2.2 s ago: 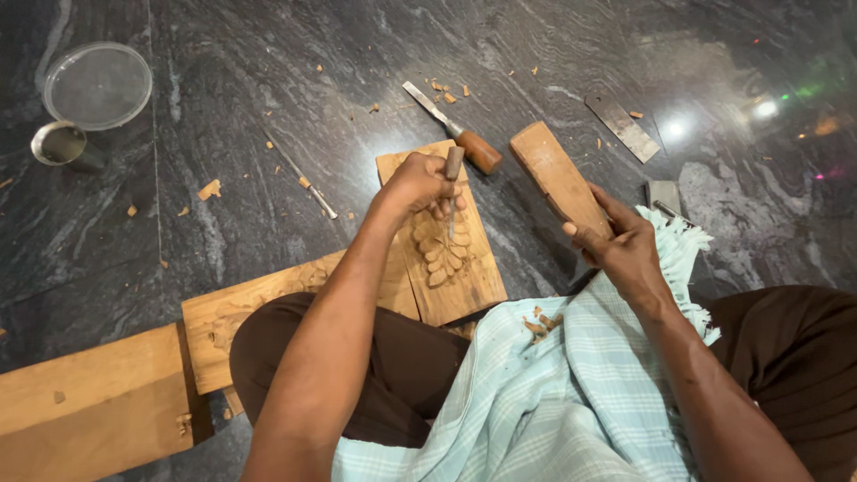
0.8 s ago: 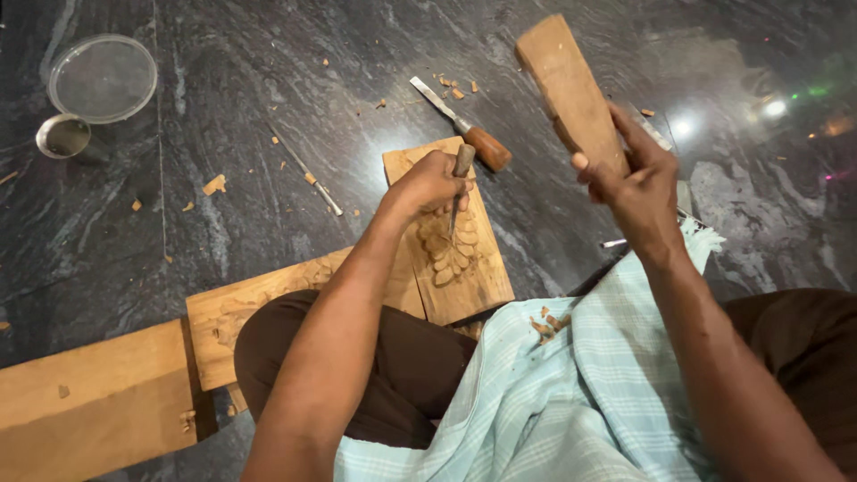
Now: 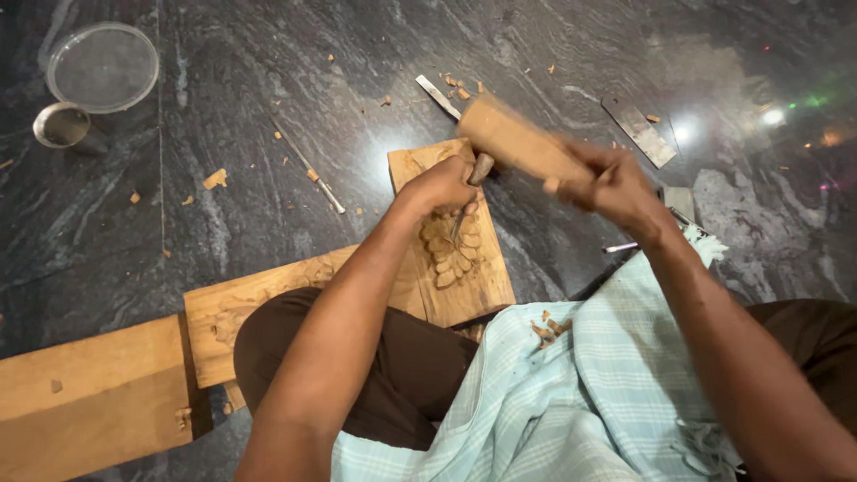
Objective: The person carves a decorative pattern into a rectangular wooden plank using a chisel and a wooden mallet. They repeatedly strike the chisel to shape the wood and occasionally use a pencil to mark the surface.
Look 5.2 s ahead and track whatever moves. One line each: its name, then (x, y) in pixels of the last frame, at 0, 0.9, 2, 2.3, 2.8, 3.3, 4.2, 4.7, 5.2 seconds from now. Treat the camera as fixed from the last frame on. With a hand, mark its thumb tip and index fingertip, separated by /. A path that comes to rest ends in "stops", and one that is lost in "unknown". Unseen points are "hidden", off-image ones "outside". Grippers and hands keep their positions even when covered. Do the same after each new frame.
wooden block mallet: (529, 147) (550, 121) (588, 162) (588, 137) (592, 143) (548, 166) (563, 164) (580, 157) (579, 159)
slim metal carving chisel: (469, 194) (470, 197) (467, 196) (476, 202) (475, 198) (476, 200) (477, 206) (467, 176) (476, 201)
left hand: (476, 195)/(473, 197) (476, 200)/(475, 201) (475, 197)/(469, 201) (490, 204)/(481, 206) (486, 200)/(477, 203) (485, 204)/(474, 207) (486, 208)/(480, 214) (477, 177)/(478, 181) (489, 203)/(478, 210)
right hand: (548, 180)/(555, 134) (557, 176)/(562, 137) (595, 211)/(610, 169) (588, 195)/(611, 149) (589, 197)/(615, 152) (564, 214)/(584, 166) (572, 206)/(586, 168) (584, 200)/(598, 163) (582, 203)/(597, 166)

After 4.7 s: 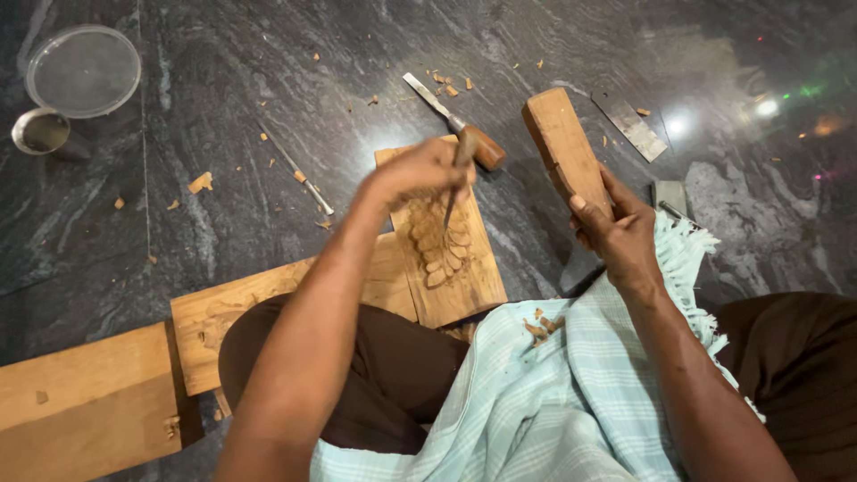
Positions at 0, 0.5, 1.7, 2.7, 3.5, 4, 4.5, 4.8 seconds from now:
wooden block mallet: (569, 157) (568, 158) (559, 168) (555, 178) (563, 177) (564, 175) (565, 165) (575, 158)
slim metal carving chisel: (457, 178) (467, 203) (470, 210) (472, 210) (489, 187) (542, 219) (480, 221) (469, 220)
left hand: (466, 179)/(468, 184) (479, 204)/(468, 212) (480, 217)/(463, 223) (480, 220)/(466, 224) (512, 184)/(500, 165) (568, 230)/(576, 210) (507, 217)/(508, 206) (495, 209)/(497, 201)
right hand: (574, 199)/(588, 162) (573, 203)/(586, 165) (563, 216)/(576, 179) (559, 229)/(569, 195) (571, 212)/(579, 181) (571, 209)/(576, 181) (568, 208)/(569, 204) (568, 212)/(575, 211)

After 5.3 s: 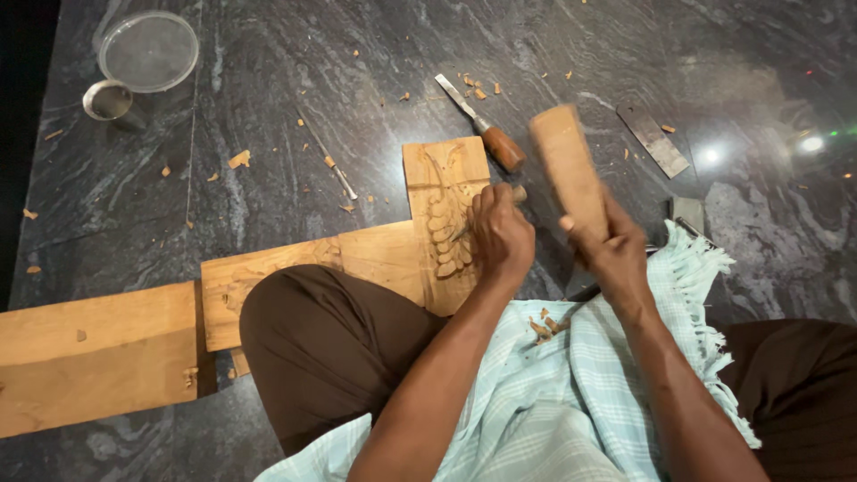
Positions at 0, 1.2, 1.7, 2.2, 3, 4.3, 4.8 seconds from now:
wooden block mallet: (569, 174) (541, 186) (591, 166) (558, 172) (552, 180) (541, 202) (602, 172)
right hand: (566, 222)/(584, 185) (552, 228)/(559, 193) (586, 205)/(598, 175) (563, 218)/(577, 180) (557, 223)/(567, 188) (555, 236)/(564, 206) (597, 208)/(606, 180)

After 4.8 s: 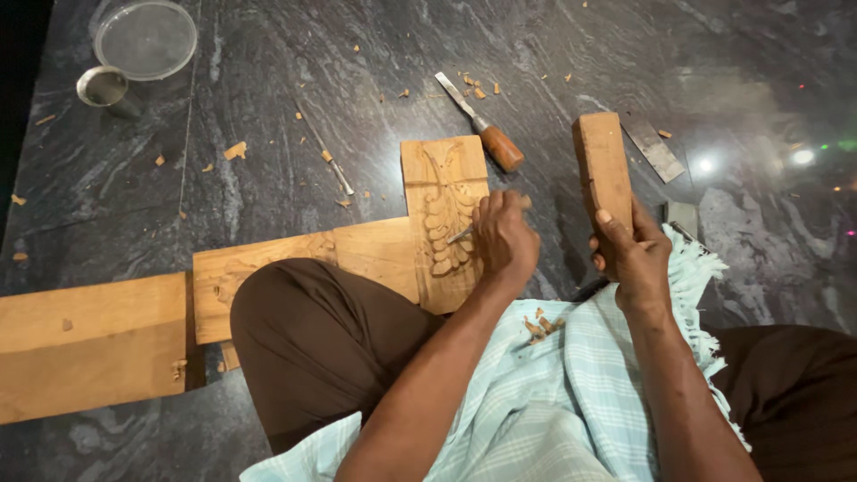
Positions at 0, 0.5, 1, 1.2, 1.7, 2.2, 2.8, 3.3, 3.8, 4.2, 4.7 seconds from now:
wooden block mallet: (605, 178) (553, 205) (608, 188) (608, 185) (609, 184) (558, 204) (565, 210) (569, 211) (598, 201) (603, 194) (606, 191)
right hand: (600, 213)/(609, 186) (566, 241)/(577, 207) (600, 224)/(618, 195) (603, 224)/(621, 192) (603, 225)/(619, 194) (573, 242)/(590, 204) (570, 245)/(579, 215) (569, 250)/(579, 219) (600, 234)/(609, 207) (603, 232)/(615, 201) (606, 231)/(617, 201)

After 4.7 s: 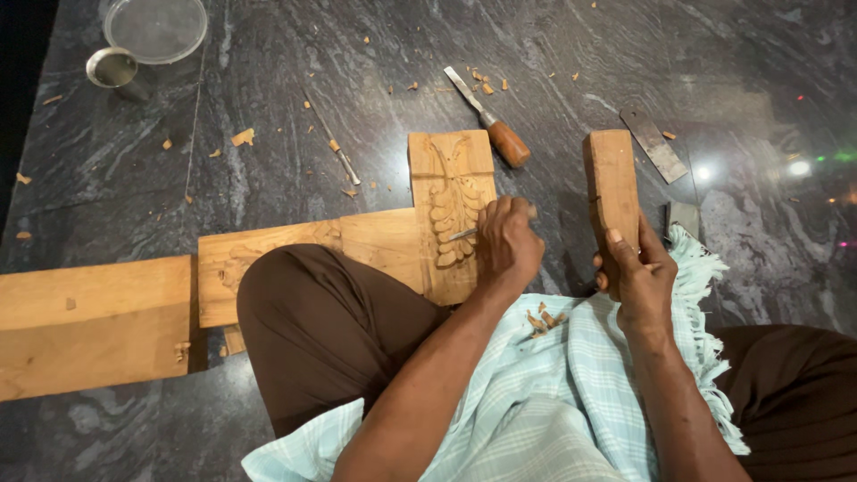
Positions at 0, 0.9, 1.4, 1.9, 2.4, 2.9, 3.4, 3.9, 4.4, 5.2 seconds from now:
wooden block mallet: (613, 193) (597, 208) (597, 209) (583, 224) (592, 241) stops
slim metal carving chisel: (489, 225) (506, 222) (492, 223) (559, 242) (589, 289) (576, 293) (502, 290) (481, 280) stops
wooden plank with carved leaf pattern: (455, 217) (455, 217) (455, 217) (455, 217) (455, 217) (455, 217) (471, 221) stops
left hand: (528, 231)/(529, 212) (538, 228)/(549, 222) (527, 228)/(530, 213) (572, 254)/(599, 232) (590, 313)/(613, 294) (503, 241)/(499, 213) (450, 164)/(442, 123) (450, 167)/(443, 140) (445, 163)/(443, 143) (447, 168)/(442, 136)
right hand: (612, 233)/(623, 203) (593, 246)/(601, 219) (596, 249)/(605, 220) (587, 252)/(582, 248) (598, 261)/(572, 265) (574, 284)/(558, 276) (507, 302)/(490, 263) (480, 289)/(471, 259) (466, 281)/(464, 259) (474, 281)/(468, 259)

